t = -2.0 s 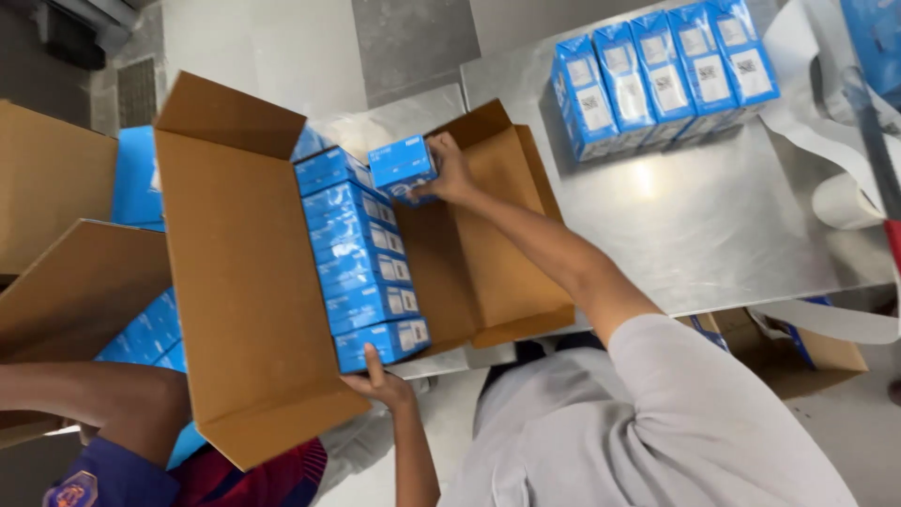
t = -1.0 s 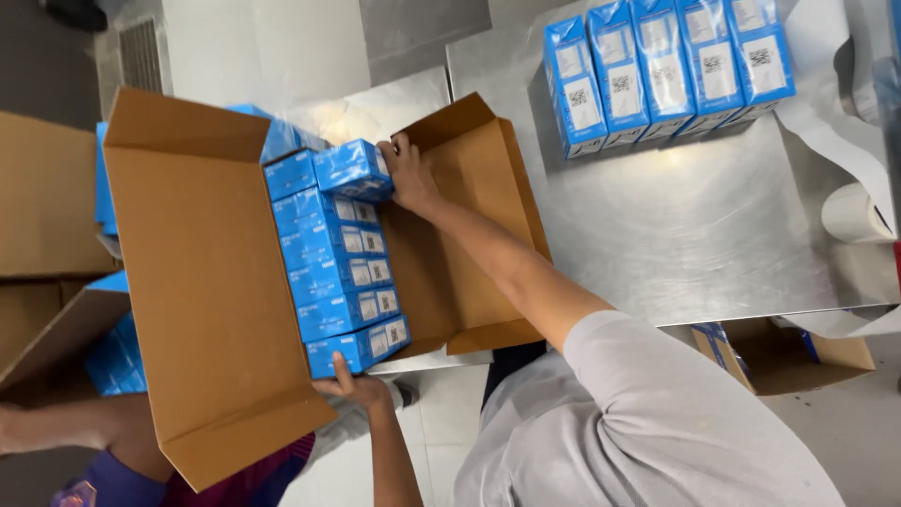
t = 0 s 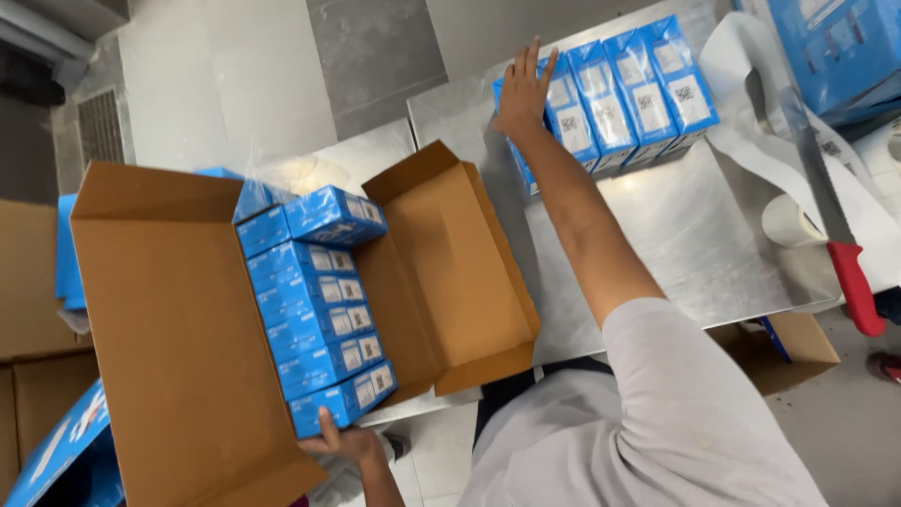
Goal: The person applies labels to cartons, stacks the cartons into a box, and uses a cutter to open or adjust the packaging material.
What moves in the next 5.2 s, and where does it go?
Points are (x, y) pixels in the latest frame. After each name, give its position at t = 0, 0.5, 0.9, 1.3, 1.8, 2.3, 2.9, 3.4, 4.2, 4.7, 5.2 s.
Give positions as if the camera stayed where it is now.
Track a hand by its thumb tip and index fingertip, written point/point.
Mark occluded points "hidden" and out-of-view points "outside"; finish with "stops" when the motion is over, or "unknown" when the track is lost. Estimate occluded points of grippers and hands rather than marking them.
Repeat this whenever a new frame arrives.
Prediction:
blue milk case with brown inner flaps: (313, 317) (318, 307) (307, 322) (309, 322) (312, 304) (316, 304) (319, 302) (320, 302) (323, 303) (331, 291) (315, 305)
small blue milk carton: (518, 134) (535, 180) (356, 251) (330, 259) (337, 233) stops
small blue milk carton: (566, 113) (566, 113) (566, 113) (566, 113) (566, 113) (542, 101) (422, 272) (354, 269) stops
small blue milk carton: (602, 104) (602, 104) (602, 104) (602, 104) (602, 104) (602, 104) (602, 104) (602, 104) (577, 84) (492, 252) (375, 305)
left hand: (326, 408)/(295, 407) (330, 409)/(303, 412) (325, 414)/(294, 413) (329, 417)/(297, 416) (329, 404)/(309, 406) (334, 397)/(306, 399) (336, 402)/(304, 404) (340, 405)/(311, 407) (342, 401)/(315, 406) (346, 393)/(315, 397) (334, 402)/(302, 404)
right hand: (500, 125)/(519, 66) (521, 193)/(539, 136) (366, 271)/(351, 223) (340, 277)/(320, 243) (465, 108)/(512, 64) (528, 122)/(558, 72) (423, 300)/(432, 252) (378, 283)/(390, 255) (577, 112)/(613, 67) (488, 278)/(486, 258) (392, 318)/(395, 282)

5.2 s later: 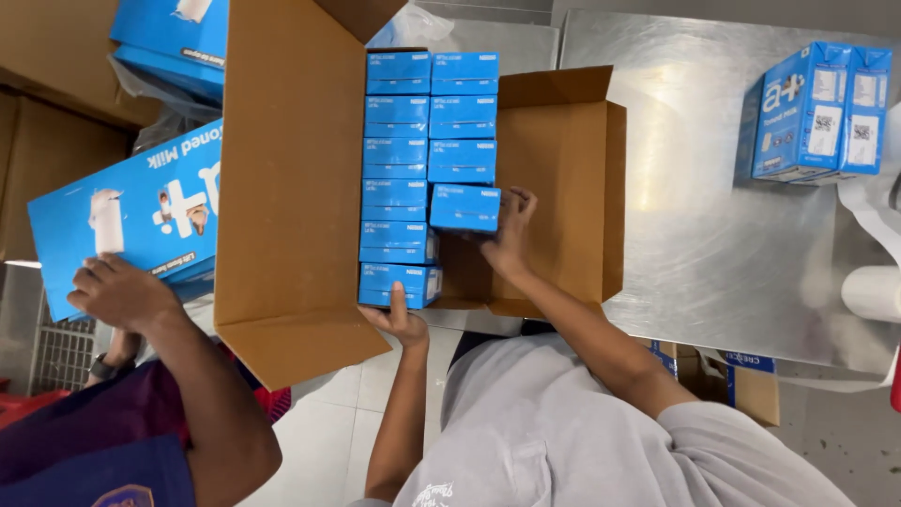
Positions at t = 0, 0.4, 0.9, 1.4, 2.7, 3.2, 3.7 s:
blue milk case with brown inner flaps: (415, 180) (409, 174) (399, 183) (401, 188) hidden hidden (385, 171)
small blue milk carton: (805, 111) (805, 111) (783, 100) (721, 161) (468, 244) stops
small blue milk carton: (864, 111) (864, 111) (864, 111) (864, 111) (864, 111) (870, 99) (754, 213)
left hand: (395, 285)/(359, 272) (387, 279)/(356, 272) (380, 294)/(343, 279) (380, 295)/(336, 283) unknown
right hand: (473, 231)/(498, 197) (493, 228)/(548, 145) (730, 134)/(823, 111) (699, 206)/(710, 172) (703, 137)/(765, 118) (810, 125)/(874, 109) (693, 229)/(716, 191)

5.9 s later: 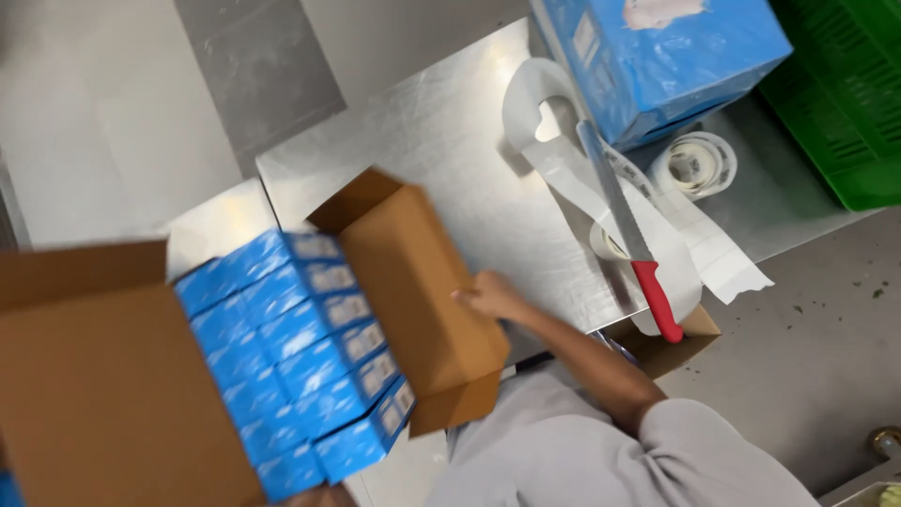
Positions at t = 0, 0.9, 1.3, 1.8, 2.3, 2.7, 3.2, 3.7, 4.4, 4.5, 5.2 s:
blue milk case with brown inner flaps: (289, 363) (352, 293) (349, 276) (346, 287) (336, 322) (345, 309) (360, 304) (368, 300) (360, 305) (361, 309) (300, 337)
left hand: outside/(244, 468) (342, 433)/(332, 428) (446, 428)/(435, 417) (442, 417)/(419, 405) (410, 453)/(399, 432) (379, 463)/(404, 443) (371, 484)/(294, 494) (411, 462)/(386, 432) (451, 411)/(374, 454) (444, 406)/(376, 456) (277, 477)/(200, 485)
right hand: (451, 299)/(472, 300) (481, 274)/(479, 269) (470, 259)/(485, 245) (379, 366)/(401, 325) (302, 236)/(321, 192) (311, 207)/(321, 208) (329, 184)/(339, 200) (362, 163)/(355, 169) (336, 203)/(342, 202) (337, 212)/(342, 200) (347, 288)/(369, 262)

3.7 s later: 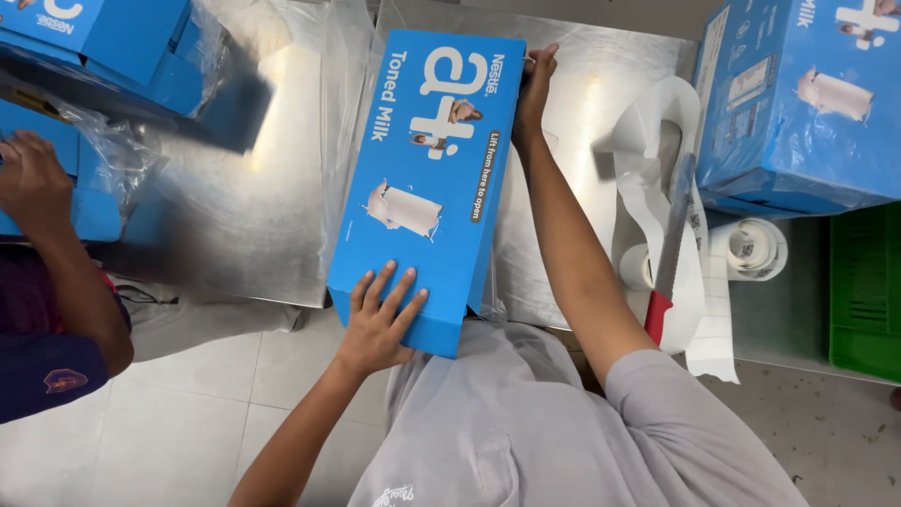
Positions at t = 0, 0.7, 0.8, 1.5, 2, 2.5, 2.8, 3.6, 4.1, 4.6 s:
blue milk case with brown inner flaps: (427, 176) (419, 175) (418, 180) (351, 166) (263, 112) (213, 75) (191, 30) (253, 116) stops
long red-handled knife: (670, 261) (670, 261) (670, 261) (670, 261) (670, 261) (670, 261) (670, 261) outside outside hidden
small white label roll: (638, 266) (638, 266) (638, 266) (638, 266) (638, 266) (638, 266) (638, 266) (638, 266) (638, 266) (654, 293)
loosely wound white label roll: (752, 249) (752, 249) (752, 249) (752, 249) (752, 249) (752, 249) (752, 249) (752, 249) (752, 249) (849, 316)
left hand: (419, 329)/(426, 291) (478, 311)/(410, 301) (474, 303)/(409, 304) (291, 267)/(230, 225) (292, 209)/(213, 195) (274, 194)/(190, 176) (256, 181)/(176, 163) (633, 338)/(636, 303) (682, 319)/(660, 292) (691, 291)/(670, 267)
right hand: (549, 49)/(522, 51) (503, 67)/(496, 71) (499, 76)/(496, 69) (458, 149)/(483, 142) outside (387, 133)/(408, 89) (611, 327)/(625, 320) (752, 461)/(784, 458) (802, 343)/(834, 340) (757, 304)/(760, 285)

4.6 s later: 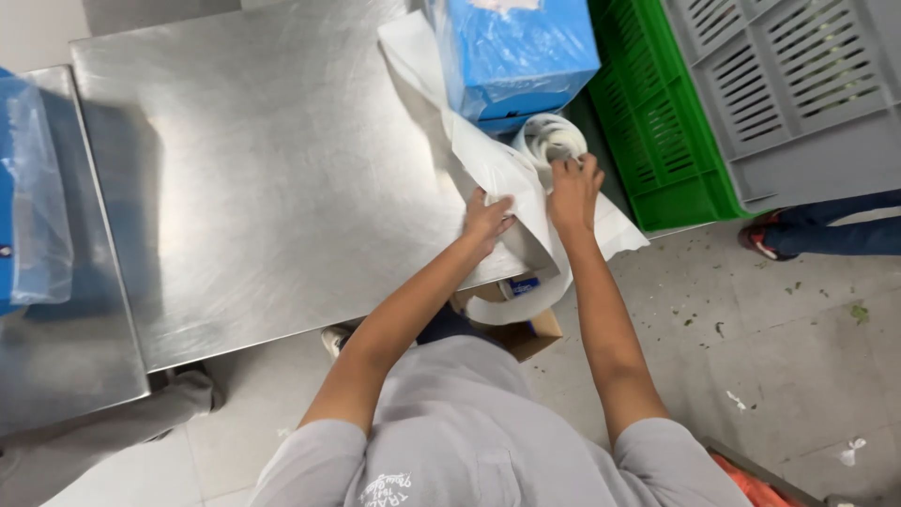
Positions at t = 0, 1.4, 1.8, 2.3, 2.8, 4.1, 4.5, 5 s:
small white label roll: (490, 214) (584, 184) stops
loosely wound white label roll: (553, 145) (620, 138) stops
plastic-wrapped blue milk case: (518, 54) outside (485, 37) (477, 33) (425, 56) (190, 124) (190, 140) (240, 130)
left hand: (511, 197)/(492, 184) (412, 238)/(415, 230) (341, 201)/(350, 202) (372, 69)/(335, 39) (307, 26)/outside (148, 237)/(107, 244) (159, 255)/(109, 277) (189, 240)/(141, 248)
right hand: (562, 183)/(555, 163) (566, 66)/(566, 60) (482, 147)/(488, 146) outside (537, 62)/(555, 64) (229, 57)/(261, 8) (574, 263)/(589, 257) (673, 182)/(682, 179)

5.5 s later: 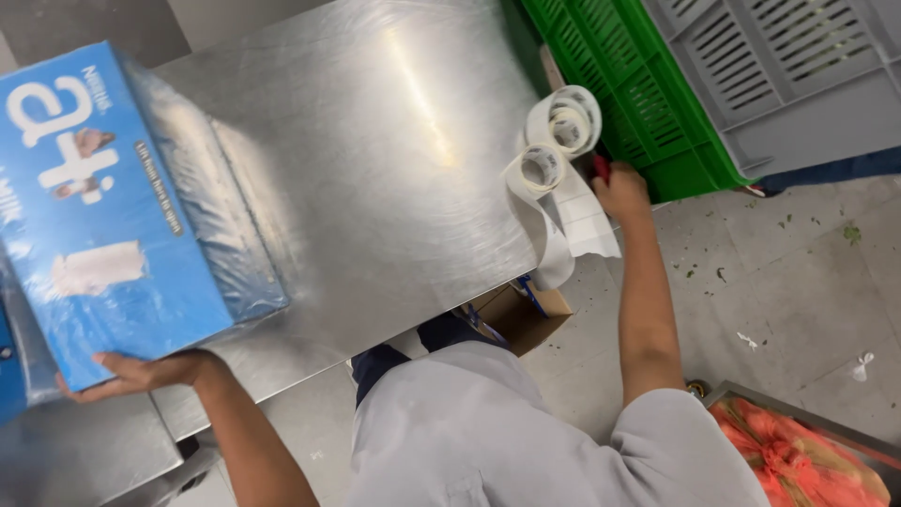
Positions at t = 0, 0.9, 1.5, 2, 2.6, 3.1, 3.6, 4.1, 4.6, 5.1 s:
long red-handled knife: (597, 163) (321, 225) (114, 187) (128, 227) (311, 223) (425, 127) (483, 94) (484, 85) stops
plastic-wrapped blue milk case: (120, 211) (136, 191) (147, 189) (148, 188) (112, 197) (107, 212) (148, 212) stops
yellow box cutter: hidden hidden hidden hidden hidden (35, 438) (35, 438) (72, 423) (165, 380) (226, 226)
left hand: (99, 354)/(56, 371) (80, 336)/(42, 349) (81, 331)/(44, 343) (82, 332)/(46, 346) (69, 339)/(33, 352) (49, 343)/(11, 359) (157, 476)/(132, 472) (94, 433)/(80, 424) (192, 422)/(160, 401) (213, 375)/(178, 338)
right hand: (597, 179)/(611, 178) (366, 258)/(365, 261) (189, 195)/(194, 218) (209, 239)/(218, 262) (380, 239)/(374, 271) (436, 160)/(445, 163) (494, 130)/(511, 113) (340, 218)/(341, 191) (213, 393)/(209, 361) (252, 230)/(240, 216)

